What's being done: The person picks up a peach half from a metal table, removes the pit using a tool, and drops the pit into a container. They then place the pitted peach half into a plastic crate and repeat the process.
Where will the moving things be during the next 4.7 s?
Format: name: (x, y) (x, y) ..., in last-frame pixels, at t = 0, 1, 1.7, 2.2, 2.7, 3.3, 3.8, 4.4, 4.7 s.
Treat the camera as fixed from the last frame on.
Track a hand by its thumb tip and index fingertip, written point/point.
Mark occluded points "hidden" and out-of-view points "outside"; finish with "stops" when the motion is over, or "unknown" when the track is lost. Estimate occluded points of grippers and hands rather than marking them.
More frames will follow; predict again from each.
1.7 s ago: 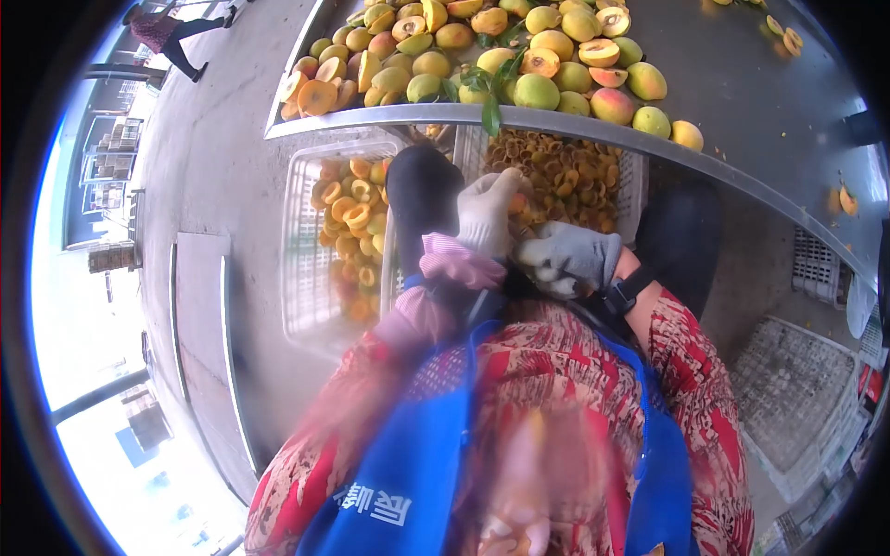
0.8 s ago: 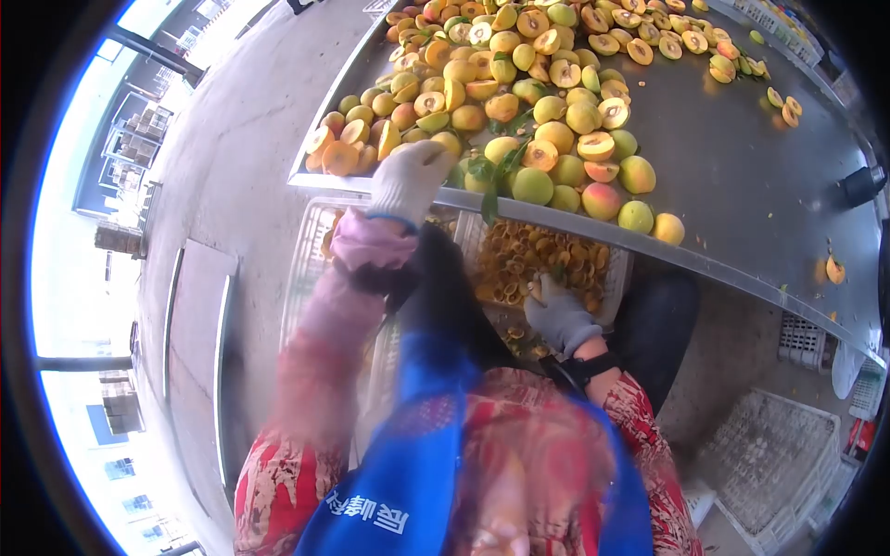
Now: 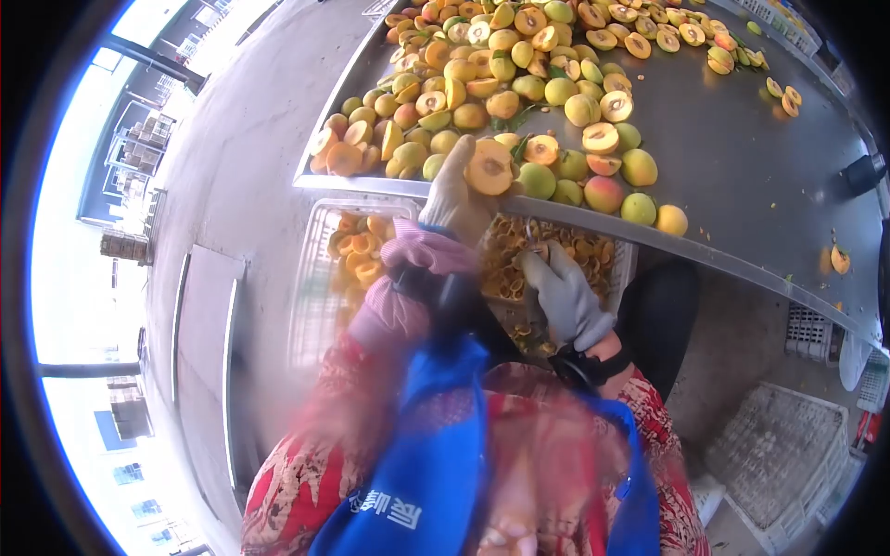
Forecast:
metal pitting tool: (534, 239) (507, 276) (510, 301) (515, 289) hidden hidden hidden hidden hidden
yellow peach half: (488, 167) (497, 258) (516, 270) (512, 267) hidden hidden hidden hidden hidden
yellow-green peach half: (581, 110) (581, 110) (581, 110) (581, 110) (581, 110) (581, 110) (587, 106) (559, 246) (534, 267)
left hand: (467, 140)/(490, 143) (483, 232)/(490, 237) (523, 258)/(523, 258) (521, 242)/(535, 252) (390, 187)/(367, 170) (510, 123)/(509, 110) (594, 111)/(579, 91) (561, 270)/(572, 208) (537, 300)/(550, 241)
right hand: (530, 259)/(525, 259) (498, 280)/(494, 287) (511, 314)/(514, 328) (520, 328)/(527, 340) (543, 310)/(545, 311) (525, 298)/(531, 294) (528, 292)/(529, 279) (573, 243)/(554, 216) (539, 267)/(525, 238)

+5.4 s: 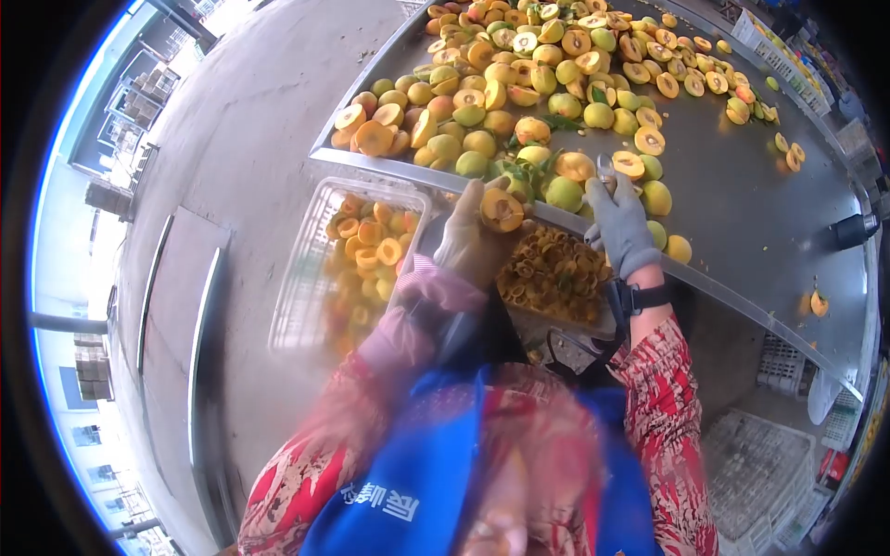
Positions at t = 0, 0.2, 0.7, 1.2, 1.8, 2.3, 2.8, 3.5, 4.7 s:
metal pitting tool: (606, 174) (542, 243) (524, 275) (520, 266) (518, 268) (514, 261) (520, 279) (524, 310) (549, 231)
yellow-green peach half: (502, 210) (511, 232) (516, 262) (511, 254) (511, 254) (508, 251) (518, 262) (525, 291) (547, 216)
left hand: (482, 186)/(506, 179) (494, 210)/(513, 205) (497, 229)/(520, 240) (485, 212)/(518, 232) (491, 218)/(514, 228) (484, 212)/(515, 229) (503, 215)/(523, 233) (535, 257)/(539, 280) (538, 205)/(548, 212)
right hand: (592, 180)/(593, 185) (539, 258)/(531, 268) (520, 288)/(524, 284) (512, 284)/(513, 279) (511, 273)/(511, 280) (505, 275)/(514, 275) (510, 288)/(506, 290) (520, 318)/(524, 333) (538, 237)/(523, 227)

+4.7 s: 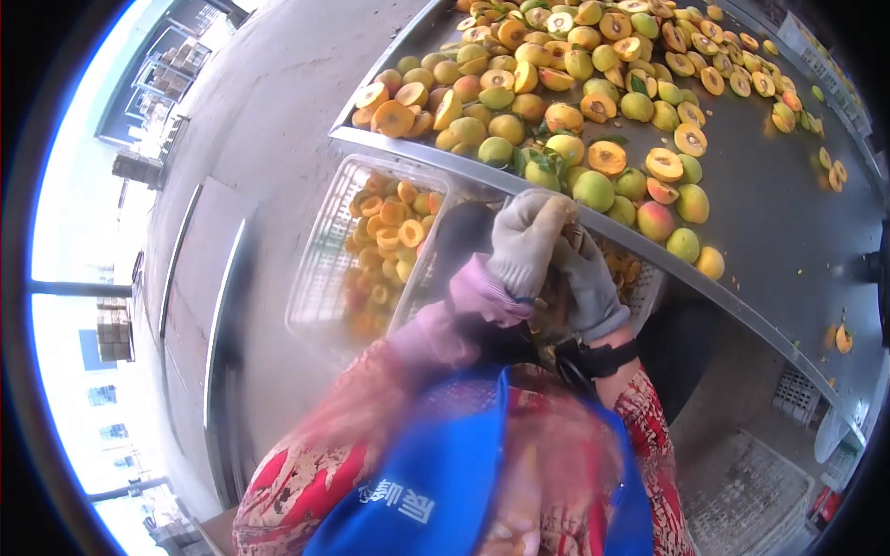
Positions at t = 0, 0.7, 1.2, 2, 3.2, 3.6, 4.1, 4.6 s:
metal pitting tool: (570, 234) (558, 275) (623, 222) (548, 274) (549, 274) (547, 269) (545, 268) (543, 276)
yellow peach half: hidden hidden (573, 133) (542, 259) (546, 259) stops
left hand: (559, 205)/(570, 213) (512, 95)/(490, 88) (556, 143)/(575, 116) (529, 236)/(548, 227) (544, 226)/(556, 240) (534, 225)/(548, 232) (535, 227)/(548, 229) (546, 222)/(555, 227)
right hand: (557, 239)/(543, 225) (549, 295)/(553, 282) (616, 234)/(595, 232) (540, 293)/(552, 281) (538, 290)/(552, 281) (539, 289)/(551, 280) (534, 289)/(545, 273) (530, 292)/(533, 288)

